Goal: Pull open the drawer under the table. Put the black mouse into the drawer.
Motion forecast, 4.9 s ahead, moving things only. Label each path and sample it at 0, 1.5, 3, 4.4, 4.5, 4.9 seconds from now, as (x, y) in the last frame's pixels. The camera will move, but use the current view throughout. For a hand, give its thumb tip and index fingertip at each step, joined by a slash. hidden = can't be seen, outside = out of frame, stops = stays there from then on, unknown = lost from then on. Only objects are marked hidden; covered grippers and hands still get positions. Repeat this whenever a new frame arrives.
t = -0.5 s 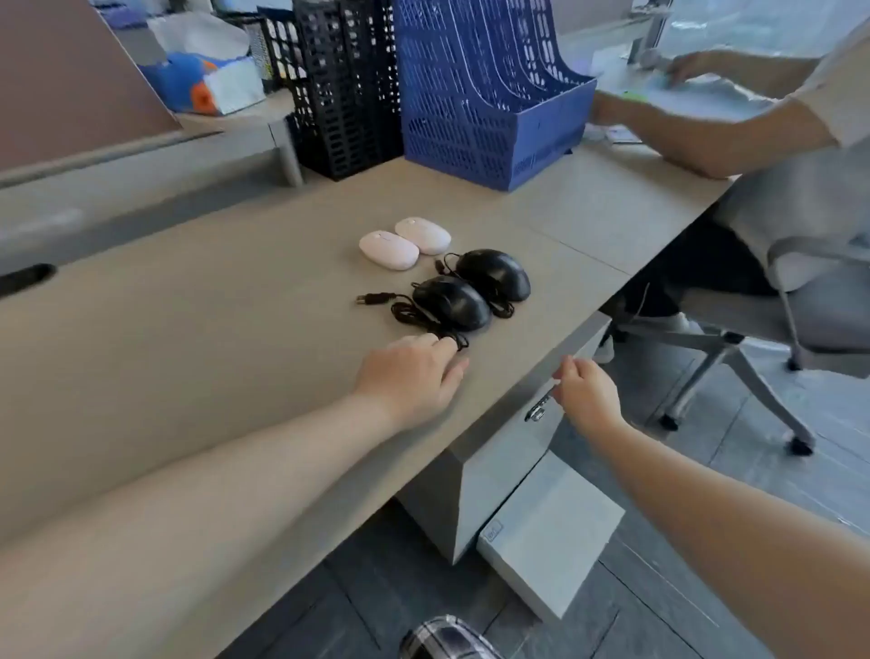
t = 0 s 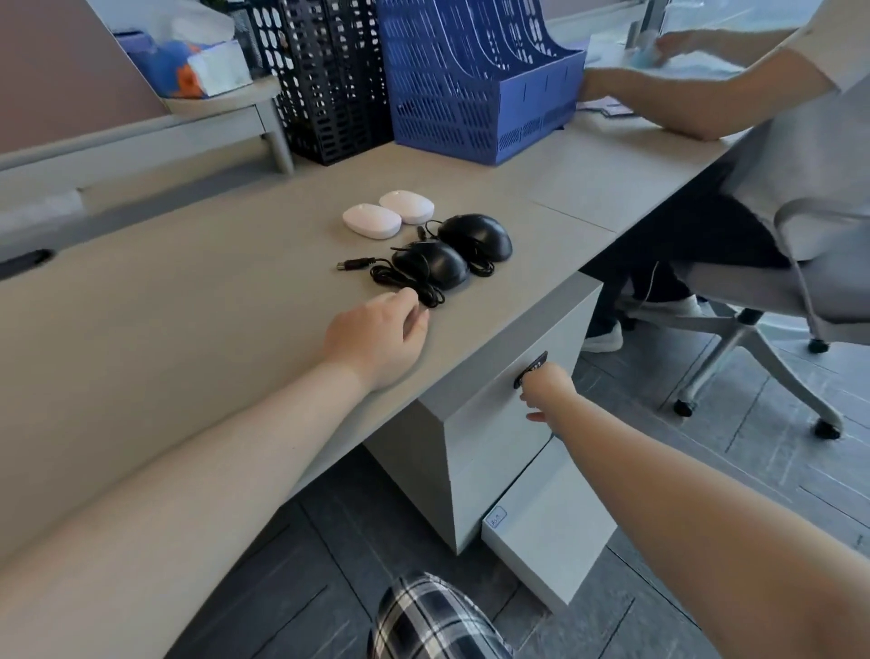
wooden drawer with grey front: (517, 414) (617, 462) stops
black wired mouse: (430, 265) (430, 265) (429, 266) (561, 428) (550, 434) (540, 436)
black wired mouse: (476, 238) (476, 238) (467, 242) (586, 392) (571, 398) (557, 395)
left hand: (423, 308)/(405, 321) (431, 329)/(423, 325) (417, 278)/(436, 245) (560, 434)/(572, 405) (551, 446)/(559, 414) (548, 452)/(550, 413)
right hand: (529, 378)/(528, 377) (671, 425)/(671, 439) (464, 256)/(456, 221) (590, 409)/(572, 375) (577, 413)/(562, 380) (565, 419)/(551, 382)

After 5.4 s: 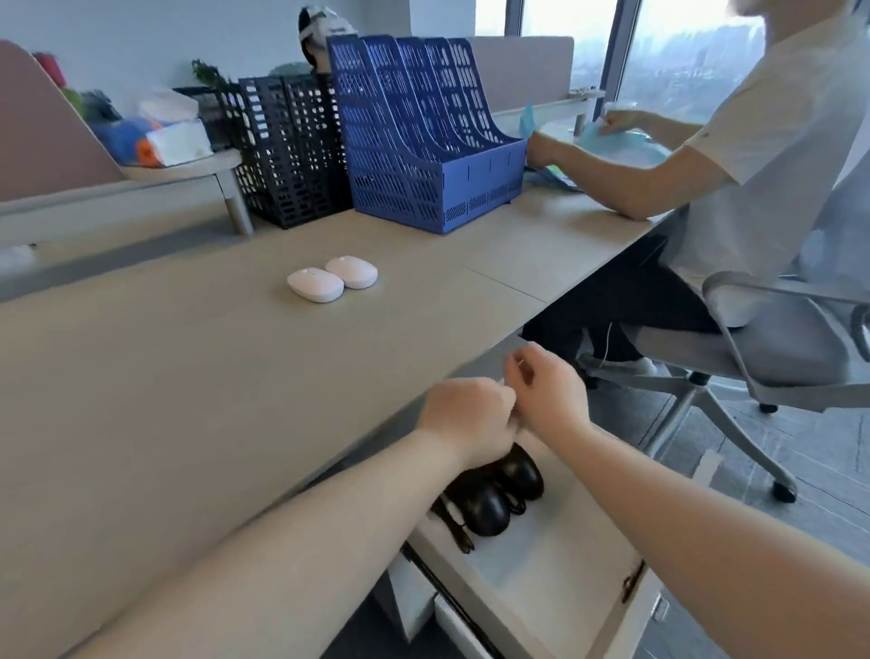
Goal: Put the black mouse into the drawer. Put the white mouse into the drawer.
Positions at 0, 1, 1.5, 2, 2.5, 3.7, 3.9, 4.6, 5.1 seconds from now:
wooden drawer with grey front: (551, 557) (551, 557) (551, 557) (551, 557) (551, 557) (551, 557) (551, 557) (551, 557) (523, 512)
white wireless mouse: (315, 284) (320, 281) (320, 288) (330, 275) (465, 343) (567, 569) (571, 566) (566, 611) (566, 611)
white wireless mouse: (352, 272) (348, 266) (346, 267) (389, 262) (501, 308) (557, 518) (558, 520) (574, 535) (574, 535)
left hand: (512, 403)/(497, 409) (353, 287)/(310, 261) (356, 302)/(315, 265) (373, 298)/(329, 252) (507, 356)/(440, 306) (571, 576)/(522, 528) (574, 574)/(523, 523) (547, 503)/(524, 488) (517, 375)/(495, 364)
right hand: (510, 355)/(516, 377) (346, 274)/(361, 251) (332, 273)/(357, 243) (384, 274)/(398, 243) (485, 325)/(498, 284) (555, 540)/(552, 490) (559, 550)/(553, 498) (626, 482)/(615, 460) (645, 479)/(669, 451)

